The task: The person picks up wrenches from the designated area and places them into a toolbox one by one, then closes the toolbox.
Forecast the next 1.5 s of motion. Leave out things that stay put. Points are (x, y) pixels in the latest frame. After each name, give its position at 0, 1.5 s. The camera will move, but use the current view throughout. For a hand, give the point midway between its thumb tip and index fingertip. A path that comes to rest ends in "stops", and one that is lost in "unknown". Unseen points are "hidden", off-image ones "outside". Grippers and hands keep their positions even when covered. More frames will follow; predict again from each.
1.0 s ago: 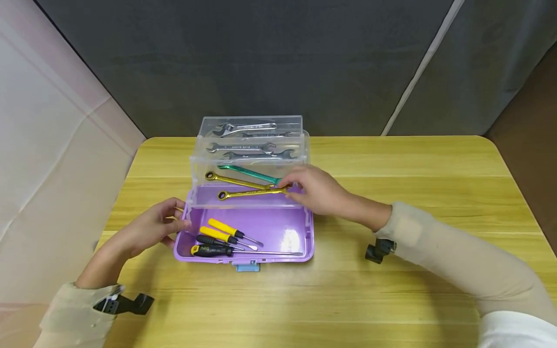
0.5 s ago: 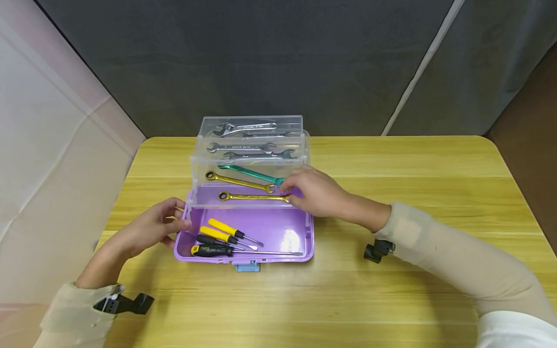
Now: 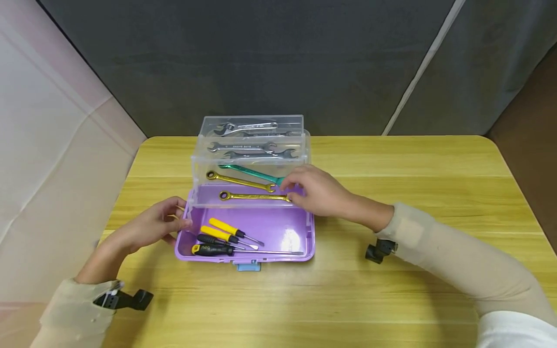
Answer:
left hand: (182, 217) (195, 165)
right hand: (273, 193) (296, 157)

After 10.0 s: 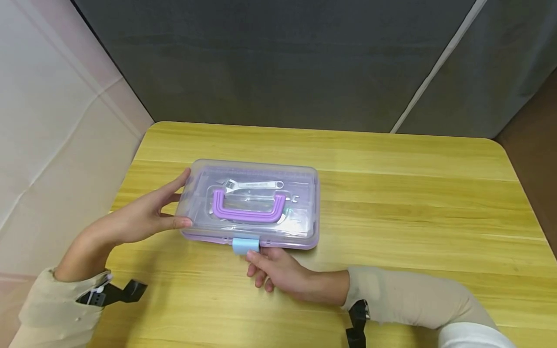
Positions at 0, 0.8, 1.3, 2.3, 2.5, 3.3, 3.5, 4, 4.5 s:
right hand: (235, 257) (238, 259) (234, 256) (237, 261) (236, 260) (237, 258) (237, 258) (237, 262) (239, 287)

